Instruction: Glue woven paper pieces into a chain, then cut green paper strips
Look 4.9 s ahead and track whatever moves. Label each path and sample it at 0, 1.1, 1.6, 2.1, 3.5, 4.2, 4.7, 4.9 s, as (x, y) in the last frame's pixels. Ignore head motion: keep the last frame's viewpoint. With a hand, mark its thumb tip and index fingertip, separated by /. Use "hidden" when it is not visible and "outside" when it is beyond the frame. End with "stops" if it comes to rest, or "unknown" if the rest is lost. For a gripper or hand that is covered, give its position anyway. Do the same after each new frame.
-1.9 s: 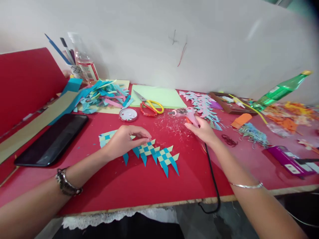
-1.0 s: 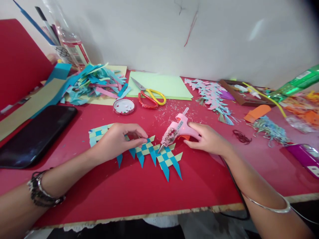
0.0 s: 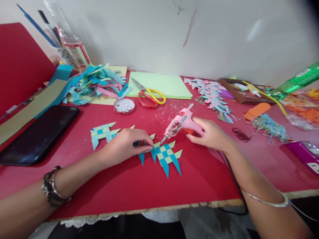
pink hot glue gun: (183, 123) (191, 117) (191, 117) (191, 117) (199, 112) (197, 117) (206, 132) (206, 132)
blue and yellow woven paper chain: (140, 145) (140, 145) (140, 145) (140, 145) (140, 145) (140, 145) (137, 146) (119, 138)
left hand: (152, 148)/(152, 148) (157, 152)/(162, 152) (155, 152)/(159, 151) (154, 152)/(157, 152) (143, 131)/(147, 125) (105, 140)/(104, 123) (100, 147)/(101, 121) (75, 135)/(74, 98)
right hand: (187, 134)/(191, 129) (190, 129)/(195, 125) (190, 129)/(196, 126) (190, 129)/(199, 127) (193, 122)/(201, 121) (197, 126)/(198, 122) (163, 138)/(161, 123) (127, 139)/(122, 113)

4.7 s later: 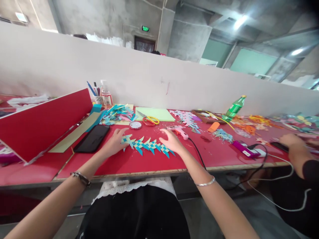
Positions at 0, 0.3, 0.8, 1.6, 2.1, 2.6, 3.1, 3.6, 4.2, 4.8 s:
blue and yellow woven paper chain: (147, 145) (139, 137) (140, 132) (151, 130) (143, 126) (149, 122) (150, 117) (139, 123) (139, 129) (137, 134)
left hand: (129, 143)/(129, 130) (127, 131)/(127, 117) (138, 119)/(134, 108) (104, 115)/(105, 118) (131, 127)/(133, 126) (136, 141)/(136, 144) (120, 135)/(118, 137) (123, 123)/(127, 127) (138, 124)/(131, 132) (137, 131)/(132, 137)
right hand: (161, 138)/(159, 130) (144, 137)/(142, 125) (139, 120)/(139, 122) (154, 119)/(155, 122) (148, 114)/(149, 116) (156, 111)/(157, 113) (157, 109)/(158, 110) (144, 113)/(145, 113) (143, 118)/(144, 121) (139, 125)/(141, 128)

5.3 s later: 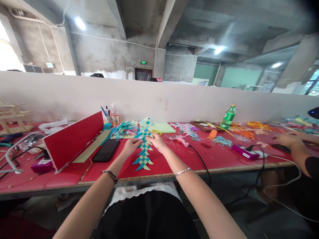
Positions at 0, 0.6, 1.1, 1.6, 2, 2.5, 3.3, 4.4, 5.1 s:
blue and yellow woven paper chain: (144, 144) (151, 150) (152, 156) (152, 155) (152, 154) (153, 153) (145, 145) (149, 153) (149, 153)
left hand: (144, 141)/(142, 144) (128, 143)/(126, 146) (105, 154)/(101, 145) (103, 157)/(101, 147) (103, 157)/(101, 147) (103, 153)/(100, 145) (139, 139)/(138, 145) (151, 160)/(148, 149) (151, 160)/(147, 149)
right hand: (145, 137)/(145, 138) (152, 142)/(152, 142) (152, 148)/(150, 148) (152, 147)/(150, 148) (152, 147)/(151, 148) (153, 146)/(152, 148) (149, 149)/(147, 145) (160, 142)/(157, 144) (163, 126)/(158, 124)

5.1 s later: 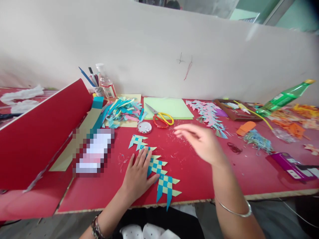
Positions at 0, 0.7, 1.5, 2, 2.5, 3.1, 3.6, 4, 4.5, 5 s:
blue and yellow woven paper chain: (155, 166) (155, 166) (155, 166) (154, 165) (154, 161) (180, 126) (144, 131) (149, 138) (146, 142) (146, 142)
left hand: (157, 172)/(152, 152) (158, 173)/(150, 151) (157, 171)/(151, 150) (152, 163)/(151, 148) (146, 158)/(147, 150) (146, 169)/(147, 160) (144, 171)/(146, 161) (146, 172)/(149, 161) (158, 184)/(163, 166) (158, 183)/(162, 167)
right hand: (185, 133)/(176, 126) (163, 167)/(161, 150) (186, 162)/(182, 154) (164, 175)/(162, 166) (165, 173)/(160, 162) (186, 129)/(177, 122) (153, 156)/(147, 149) (162, 162)/(157, 153) (206, 143)/(201, 140) unknown

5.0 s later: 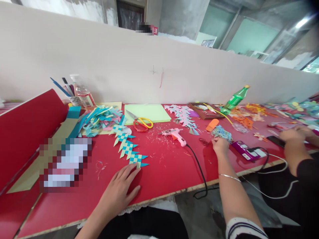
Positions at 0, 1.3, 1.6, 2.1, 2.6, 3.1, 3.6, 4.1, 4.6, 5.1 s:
pink hot glue gun: (175, 134) (175, 134) (175, 134) (175, 134) (175, 134) (177, 134) (161, 153) stops
small tassel with string loop: hidden (143, 164) (145, 166) (135, 173) (98, 174) (125, 182) stops
left hand: (137, 184)/(141, 168) (150, 166)/(151, 153) (140, 172)/(144, 180) (143, 175)/(146, 170) (110, 173)/(123, 172) (128, 182)/(136, 173) stops

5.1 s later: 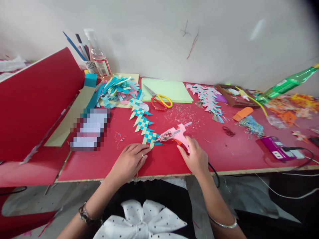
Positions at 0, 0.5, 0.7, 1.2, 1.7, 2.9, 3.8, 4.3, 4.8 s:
pink hot glue gun: (178, 133) (196, 129) stops
small tassel with string loop: (143, 157) (141, 156) (143, 159) (147, 157) (161, 151) (156, 152) (153, 154) (153, 149) (155, 143)
left hand: (145, 156)/(151, 150) (145, 156)/(151, 149) (149, 158)/(159, 147) (142, 152)/(155, 142) (93, 117)/(101, 108) (149, 153)/(152, 151) (152, 153)/(151, 157) (150, 147)/(150, 150) (145, 149)/(150, 144)
right hand: (180, 146)/(184, 136) (197, 138)/(203, 133) (173, 154)/(173, 140) (151, 161)/(145, 162) (167, 155)/(162, 157) (161, 156)/(156, 160) (156, 158)/(151, 155) (158, 153)/(153, 151) (158, 144)/(156, 145)

